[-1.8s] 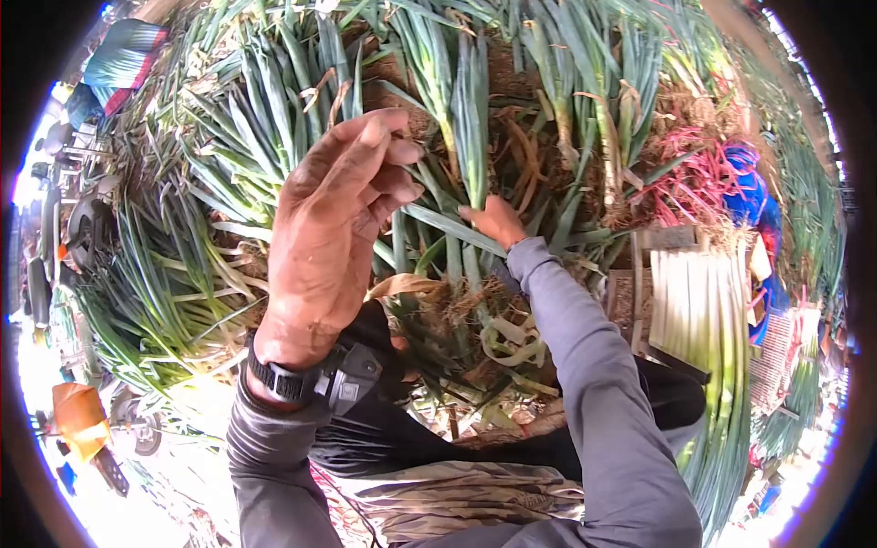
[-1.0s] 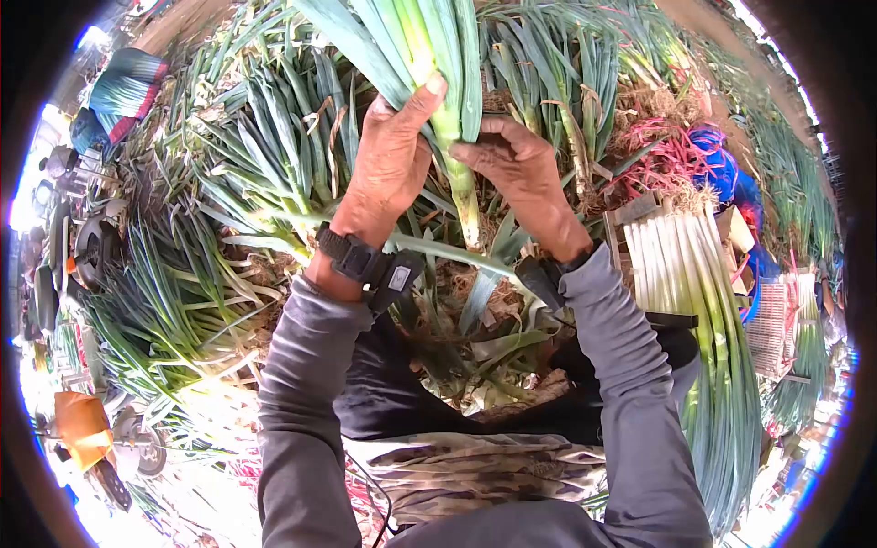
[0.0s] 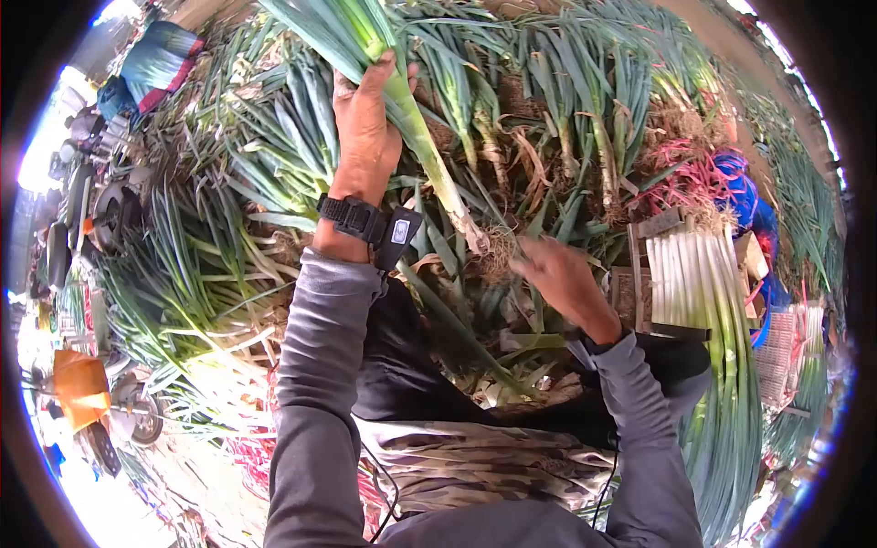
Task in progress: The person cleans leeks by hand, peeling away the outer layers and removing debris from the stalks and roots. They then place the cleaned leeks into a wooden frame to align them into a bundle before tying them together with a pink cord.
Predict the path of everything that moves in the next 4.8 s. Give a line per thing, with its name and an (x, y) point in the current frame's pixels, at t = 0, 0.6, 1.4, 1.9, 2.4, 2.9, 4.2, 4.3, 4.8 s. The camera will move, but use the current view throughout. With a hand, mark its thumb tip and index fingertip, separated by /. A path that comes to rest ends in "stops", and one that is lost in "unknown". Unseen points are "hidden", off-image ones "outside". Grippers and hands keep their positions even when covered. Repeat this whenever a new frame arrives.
large leek with curved white stalk: (393, 85) (458, 87) (373, 118) (364, 97) (457, 95) (465, 103) (473, 104) (479, 108) (491, 108)
leek leaf with dirty sheath: hidden (470, 79) (531, 299) (628, 286) hidden hidden hidden hidden hidden
long green leek leaf: hidden hidden hidden hidden hidden (500, 38) outside outside (535, 13)
left hand: (393, 58)/(379, 51) (438, 65)/(451, 60) (344, 87)/(364, 92) (318, 66)/(334, 73) (430, 55)/(451, 54) (449, 60)/(466, 61) (451, 64)/(465, 58) (455, 68)/(467, 60) (494, 84)/(478, 51)
right hand: (517, 272)/(528, 248) (484, 130)/(490, 123) (522, 316)/(536, 315) (620, 315)/(625, 307) (487, 117)/(486, 102) (475, 112)/(477, 104) (476, 123)/(485, 109) (484, 128)/(495, 114) (512, 112)/(526, 111)

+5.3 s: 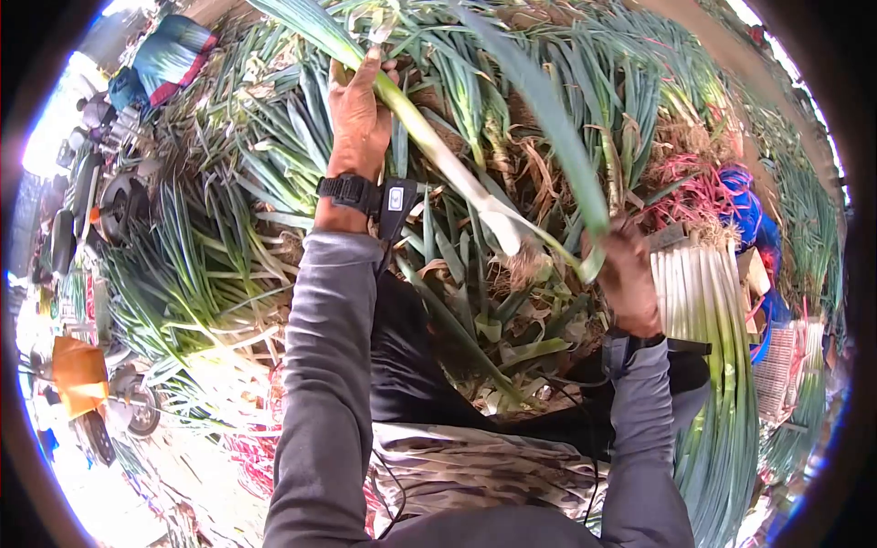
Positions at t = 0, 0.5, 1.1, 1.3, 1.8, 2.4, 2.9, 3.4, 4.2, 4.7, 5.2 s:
large leek with curved white stalk: (378, 82) (372, 96) (368, 101) (369, 104) (361, 108) (492, 115) (458, 98) (349, 97) (368, 128) (362, 105) (375, 134)
long green leek leaf: (548, 116) (507, 257) stops
white leek sheath strip: hidden (485, 234) (477, 236) (483, 266) (630, 356) hidden hidden hidden hidden hidden hidden
pale leek sheath strip: hidden hidden hidden hidden hidden (493, 125) (571, 206) (575, 343) hidden hidden hidden
left hand: (377, 54)/(360, 46) (350, 59)/(353, 60) (341, 70)/(357, 75) (342, 75)/(363, 77) (324, 80)/(341, 81) (479, 73)/(470, 63) (443, 59)/(432, 57) (311, 70)/(306, 74) (330, 91)/(324, 96) (323, 76)/(335, 77) (343, 101)/(349, 107)
right hand: (589, 248)/(586, 233) (476, 254)/(491, 216) (473, 248)/(478, 217) (505, 285)/(500, 256) (622, 346)/(621, 332) (490, 154)/(503, 132) (589, 199)/(585, 194) (573, 337)/(577, 320) (528, 336)/(528, 324) (520, 272)/(553, 209) (509, 347)/(504, 351)

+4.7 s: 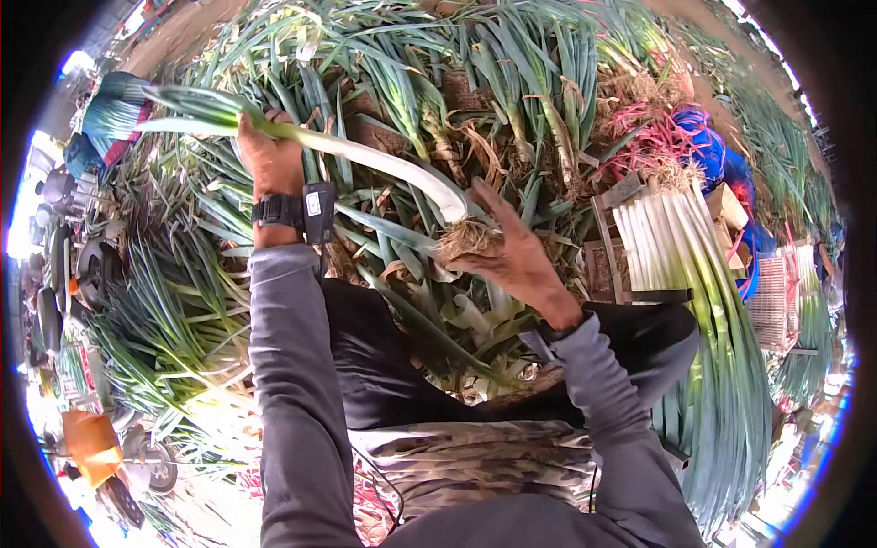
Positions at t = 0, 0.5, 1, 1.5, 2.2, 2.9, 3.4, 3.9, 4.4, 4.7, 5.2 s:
large leek with curved white stalk: (281, 130) (303, 154) (306, 96) (546, 83) (785, 297) (738, 323) (726, 292) (725, 319) hidden hidden hidden
left hand: (241, 111)/(253, 110) (268, 129)/(275, 134) (280, 94)/(291, 89) (487, 79)/(497, 71) (716, 223)/(713, 214) (710, 240)/(711, 236) (715, 244)/(719, 232) (716, 240)/(719, 231) (717, 237)/(718, 223) (656, 187)/(650, 182) (467, 240)/(457, 238)
right hand: (457, 258)/(478, 186) (457, 336)/(454, 340) (463, 273)/(463, 254) (561, 87)/(556, 75) (786, 305)/(792, 299) (743, 322)/(751, 318) (723, 289)/(730, 291) (738, 319)/(737, 316) (748, 311)/(751, 296) (715, 205)/(711, 210) (465, 164)/(473, 168)

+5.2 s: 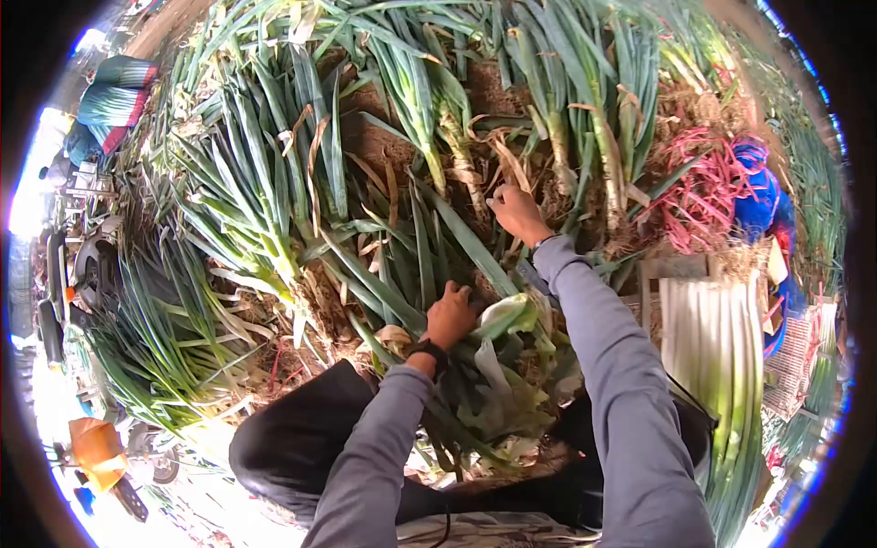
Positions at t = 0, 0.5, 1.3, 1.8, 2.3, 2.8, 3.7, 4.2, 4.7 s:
slender unpeeled leek: (428, 144) (431, 147) (432, 123) (360, 124) (263, 126) (276, 224) (276, 224) hidden hidden
thick unpeeled leek with dry leaves: (455, 140) (482, 132) (633, 85) (611, 138) (563, 138) (308, 212) stops
heap of leek peelings: (480, 342) (480, 342) (480, 342) (480, 342) (480, 342) (480, 342) (480, 360) (454, 329) (455, 312)
left hand: (481, 300)/(470, 293) (442, 176)/(426, 177) (441, 147)/(443, 152) (360, 145)/(383, 136) (217, 178)/(239, 164) (235, 278)/(236, 262) (421, 363)/(427, 362) (425, 321)/(431, 321) (433, 330)/(436, 328)
right hand: (489, 201)/(500, 206) (507, 194)/(522, 185) (618, 169)/(623, 168) (601, 232)/(611, 220) (573, 287)/(577, 269) (328, 317)/(333, 274) (549, 340)/(555, 327) (523, 356)/(509, 352) (528, 357)/(519, 354)

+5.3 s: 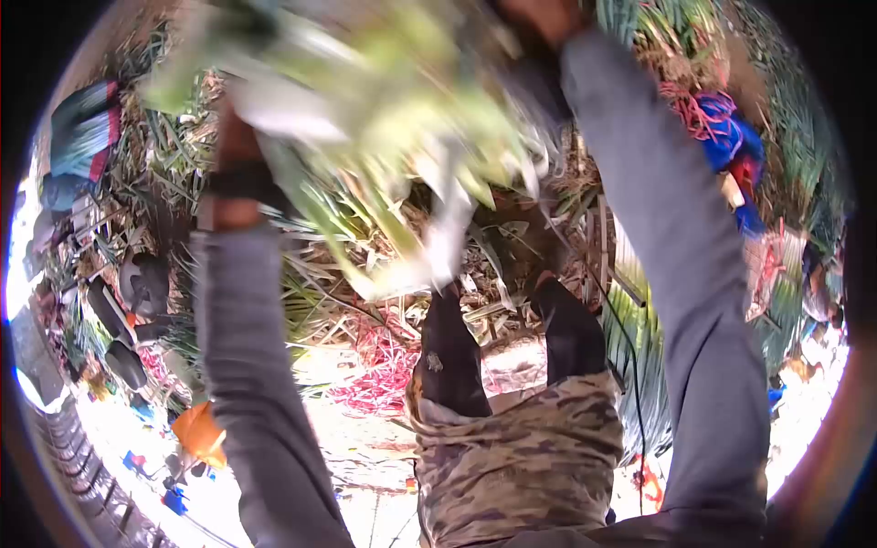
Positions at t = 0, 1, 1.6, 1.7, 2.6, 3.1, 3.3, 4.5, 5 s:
left hand: (281, 78)/(275, 63) (652, 233)/(638, 220) (683, 250)/(684, 244) (683, 251)/(684, 245) (672, 241)/(677, 240) (675, 244)/(679, 241) (689, 250)/(696, 245) (673, 244)/(683, 240) (664, 243)/(676, 240)
right hand: (511, 41)/(503, 33) (653, 367)/(664, 367) (681, 344)/(689, 342) (681, 344)/(688, 342) (655, 346)/(666, 340) (695, 360)/(703, 357) (678, 374)/(680, 376) (663, 359)/(674, 353) (657, 357)/(669, 353)

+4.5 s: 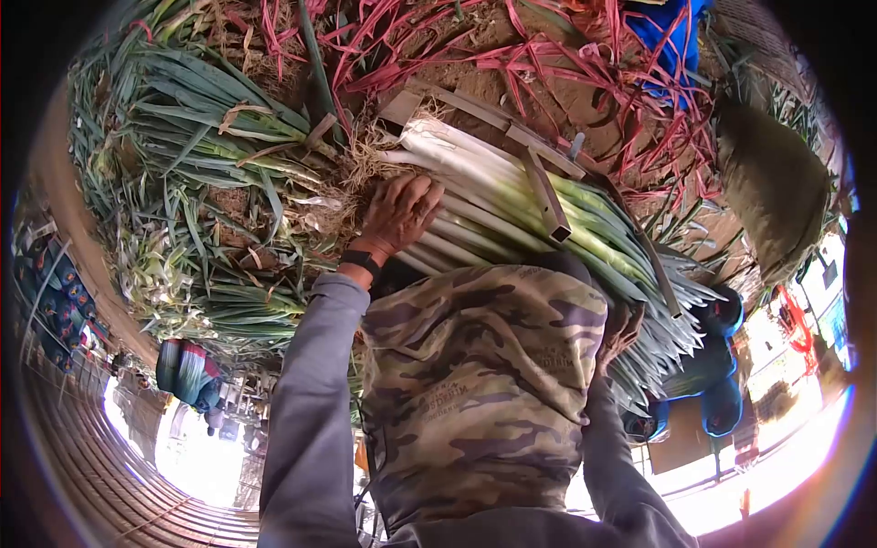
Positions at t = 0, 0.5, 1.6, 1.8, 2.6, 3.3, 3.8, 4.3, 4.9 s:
leek bundle tied with pink cord: hidden hidden (148, 37) (148, 37) (148, 37) (148, 37) (148, 37) (149, 58) (195, 162)
left hand: (435, 209)/(441, 188) (433, 208)/(440, 189) (429, 256)/(426, 233) (393, 300)/(384, 284) (175, 291)/(182, 290) (201, 227)/(210, 220) (210, 179)/(224, 172) (201, 160)/(216, 154) (190, 200)/(200, 195)
right hand: (612, 316)/(628, 304) (607, 310)/(623, 301) (616, 322)/(630, 312) (605, 343)/(624, 336) (176, 252)/(181, 225) (179, 76)/(197, 65) (175, 49)/(150, 28) (169, 62)/(172, 41) (240, 204)/(242, 180)

